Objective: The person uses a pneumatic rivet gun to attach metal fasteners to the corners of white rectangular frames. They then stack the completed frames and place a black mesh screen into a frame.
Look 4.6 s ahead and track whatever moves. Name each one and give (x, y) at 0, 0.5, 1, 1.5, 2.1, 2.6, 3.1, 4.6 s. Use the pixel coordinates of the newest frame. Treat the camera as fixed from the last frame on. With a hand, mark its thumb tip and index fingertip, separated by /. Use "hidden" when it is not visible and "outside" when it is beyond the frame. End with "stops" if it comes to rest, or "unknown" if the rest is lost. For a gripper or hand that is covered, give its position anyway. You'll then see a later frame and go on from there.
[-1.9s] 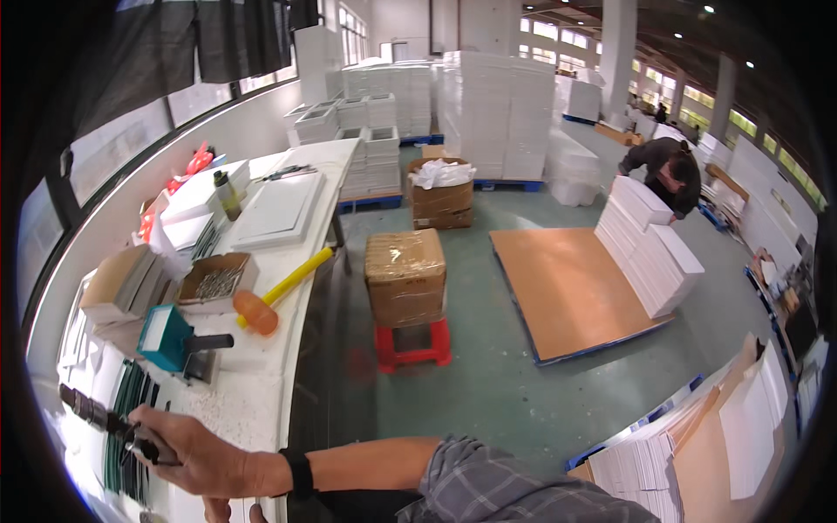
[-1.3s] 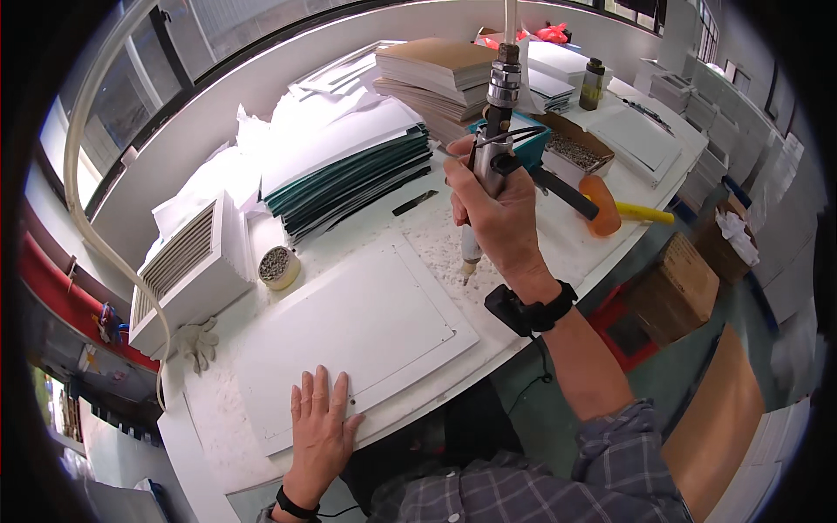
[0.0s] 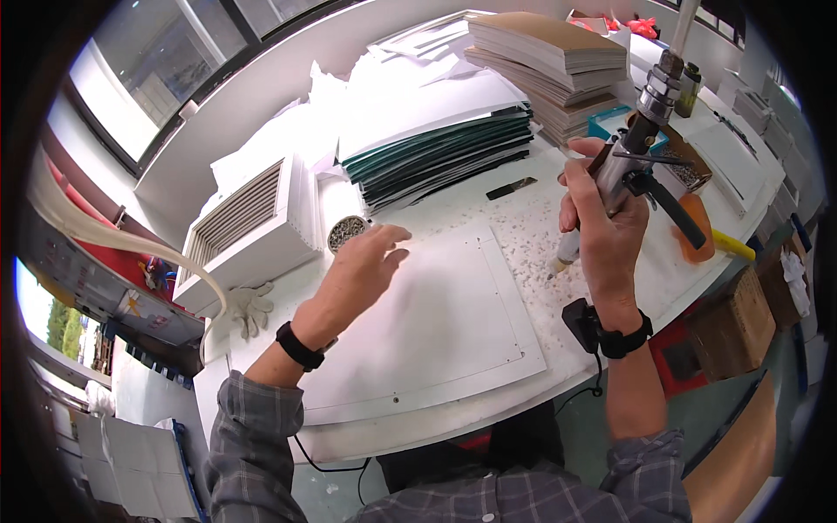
pneumatic screwdriver gun: (615, 173) (595, 167) (594, 169) (603, 179) (593, 207) (597, 220) (614, 275) (606, 280)
bunch of small screws: hidden hidden (342, 236) (351, 255) (378, 314) stops
small metal screw: hidden hidden hidden hidden hidden (377, 331) (471, 390) (479, 379)
left hand: (414, 264)/(404, 235) (342, 246)/(348, 226) (339, 236)/(342, 232) (352, 261)/(351, 256) (372, 306)/(374, 302) (371, 336)/(370, 335) (458, 397)/(462, 381) (474, 392)/(468, 362)
right hand: (569, 168)/(572, 146) (551, 169)/(547, 148) (548, 173)/(546, 151) (556, 173)/(554, 152) (535, 205)/(532, 173) (547, 213)/(535, 178) (563, 257)/(549, 216) (540, 270)/(528, 227)

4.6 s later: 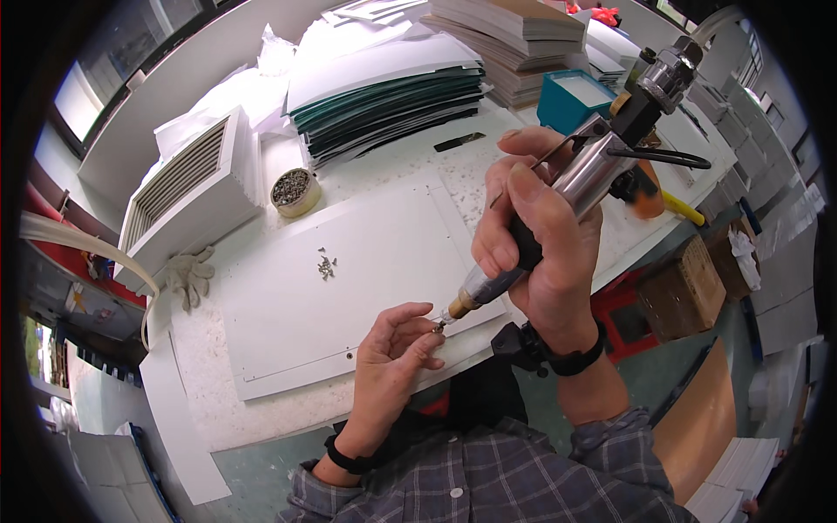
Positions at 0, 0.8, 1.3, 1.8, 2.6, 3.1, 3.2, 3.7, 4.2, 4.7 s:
pneumatic screwdriver gun: (582, 183) (521, 210) (493, 223) (521, 181) (565, 111) (566, 112) (562, 110) (527, 87) (469, 90) (471, 91)
small metal screw: (438, 327) (467, 300) stops
small metal screw: hidden hidden hidden hidden hidden hidden hidden (338, 258) (363, 270) (369, 269)
left hand: (435, 337)/(426, 306) (448, 323)/(455, 276) (445, 328)/(451, 282) (413, 353)/(415, 308) (310, 262)/(310, 254) (309, 267)/(314, 254) (313, 268)/(314, 259) (324, 261)/(315, 255) (346, 261)/(348, 250) (350, 260)/(354, 251)
right hand: (517, 170)/(502, 136) (455, 209)/(447, 172) (431, 241)/(440, 227) (457, 189)/(445, 153) (524, 99)/(502, 75) (524, 95)/(509, 73) (518, 91)/(505, 70) (495, 59)/(474, 41) (443, 68)/(423, 50) (443, 71)/(423, 53)

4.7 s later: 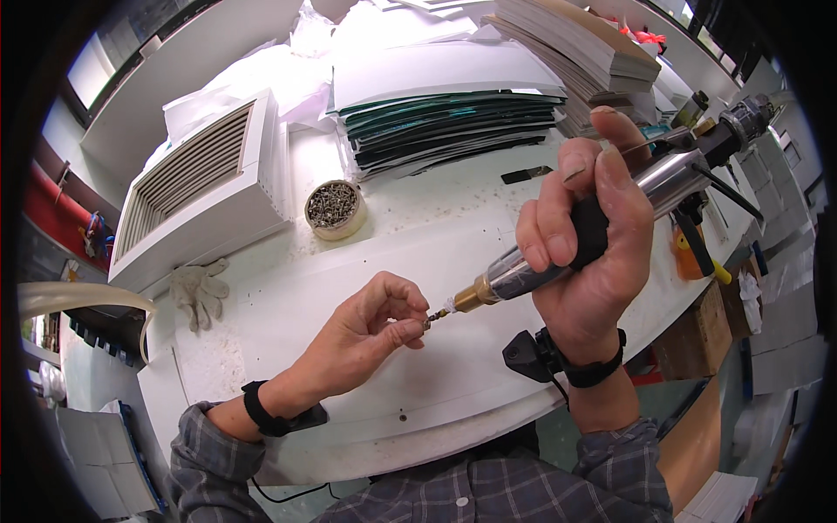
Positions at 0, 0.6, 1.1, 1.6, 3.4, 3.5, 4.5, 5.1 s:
pneumatic screwdriver gun: (647, 194) (658, 194) (562, 108) (547, 119) (513, 114) (532, 107) (690, 352) (559, 430)
small metal screw: (428, 320) (439, 320) (489, 233) (486, 231) (486, 233) (486, 233) (486, 233) hidden
left hand: (420, 323)/(421, 308) (438, 325)/(432, 305) (470, 240)/(475, 224) (467, 233)/(473, 221) (465, 292)/(472, 239) (468, 295)/(476, 241) (367, 311)/(366, 301) (280, 410)/(277, 406)
right hand: (624, 154)/(588, 106) (633, 158)/(598, 101) (508, 96)/(497, 76) (501, 107)/(495, 91) (473, 113)/(468, 107) (488, 104)/(480, 95) (669, 339)/(663, 280) (533, 413)/(501, 335)

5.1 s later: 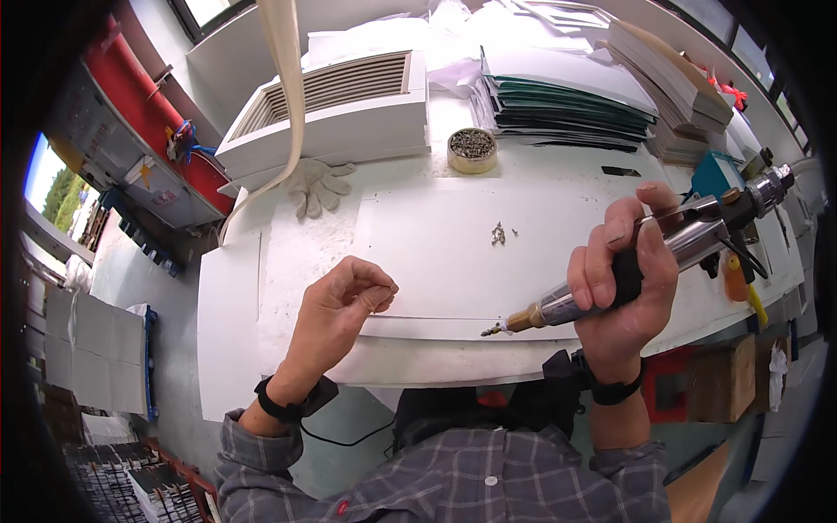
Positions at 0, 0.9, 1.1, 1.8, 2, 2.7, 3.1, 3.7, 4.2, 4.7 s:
pneumatic screwdriver gun: (670, 248) (498, 219) (491, 216) (409, 199) (374, 211) (363, 226) (342, 235) (358, 185) (279, 183) (473, 221)
long white panel strip: (228, 327) (228, 327) (228, 327) (228, 327) (228, 327) (228, 327) (228, 327) (228, 327) (224, 347) (109, 377)
small metal screw: (395, 290) (410, 333) (411, 331) (382, 314) (385, 308) (366, 313) (368, 315) stops
left hand: (385, 289)/(383, 285) (378, 334)/(381, 317) (378, 334)/(381, 315) (370, 325)/(365, 300) (368, 320)/(367, 293) (367, 327)/(365, 292) (372, 337)/(369, 303) (261, 383)/(216, 366) (193, 424)/(203, 403) (164, 436)/(143, 432)
right hand: (657, 226)/(638, 177) (469, 195)/(447, 149) (461, 193)/(437, 148) (346, 195)/(345, 152) (311, 217)/(318, 176) (306, 234)/(311, 207) (294, 248)/(306, 247) (294, 192)/(300, 160) (231, 203)/(242, 190) (372, 231)/(370, 202)

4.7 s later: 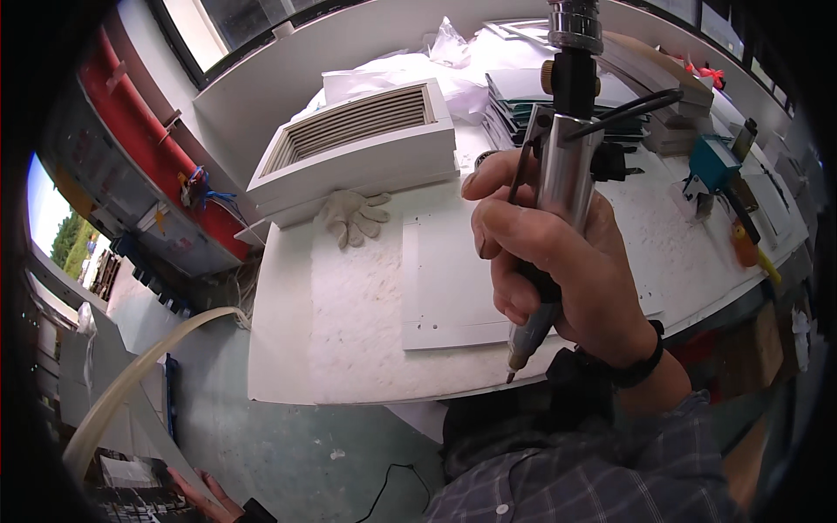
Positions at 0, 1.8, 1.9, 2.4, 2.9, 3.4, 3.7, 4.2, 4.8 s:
pneumatic screwdriver gun: (562, 196) (667, 204) (673, 199) (676, 188) (677, 182) (645, 130) (617, 125) (606, 116) (589, 107)
long white panel strip: (137, 412) (330, 141) stops
small metal screw: hidden hidden hidden hidden (518, 235) (483, 293) (489, 292) (488, 287) (485, 285)
left hand: (200, 474)/(176, 470) (484, 215)/(484, 204) (494, 219)/(493, 209) (530, 231)/(529, 228) (525, 229)/(523, 224) (478, 266)/(477, 259) (476, 269)/(478, 262) (471, 268)/(472, 257) (469, 266)/(470, 255)
right hand: (497, 206)/(470, 195) (640, 197)/(624, 196) (646, 195)/(630, 193) (656, 179)/(639, 177) (658, 174)/(641, 168) (620, 102)/(598, 87) (590, 99)/(567, 84) (578, 89)/(554, 77) (557, 82)/(534, 72)

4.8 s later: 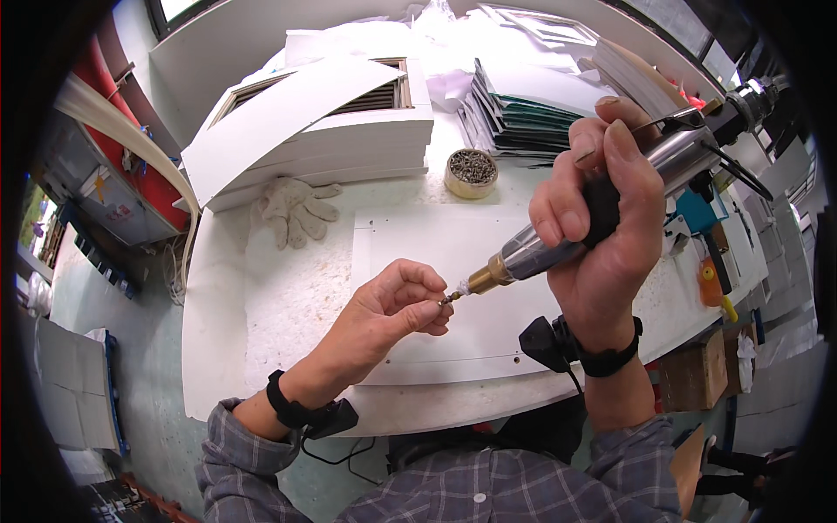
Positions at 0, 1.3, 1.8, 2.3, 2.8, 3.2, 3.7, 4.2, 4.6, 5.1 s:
pneumatic screwdriver gun: (657, 173) (409, 99) (402, 103) (389, 106) (381, 111) (390, 109) (681, 176) (716, 246) (731, 260) (720, 271)
small metal screw: (443, 302) (391, 219) (393, 221) (388, 221) (388, 222) (389, 222) (389, 222) hidden hidden hidden
small metal screw: hidden hidden hidden hidden hidden hidden hidden hidden (512, 304) (544, 359)
left hand: (439, 304)/(439, 287) (371, 224)/(387, 197) (370, 240)/(384, 207) (379, 269)/(382, 225) (373, 271)/(384, 229) (372, 275)/(380, 230) (459, 282)/(463, 255) (496, 272)/(495, 265) (505, 304)/(505, 301) (541, 369)/(539, 359)
right hand: (631, 127)/(593, 95) (362, 92)/(362, 91) (358, 104)/(357, 104) (345, 113)/(348, 121) (335, 122)/(347, 132) (347, 115)/(347, 118) (659, 153)/(639, 135) (701, 234)/(688, 215) (722, 247)/(712, 229) (714, 254)/(703, 236)

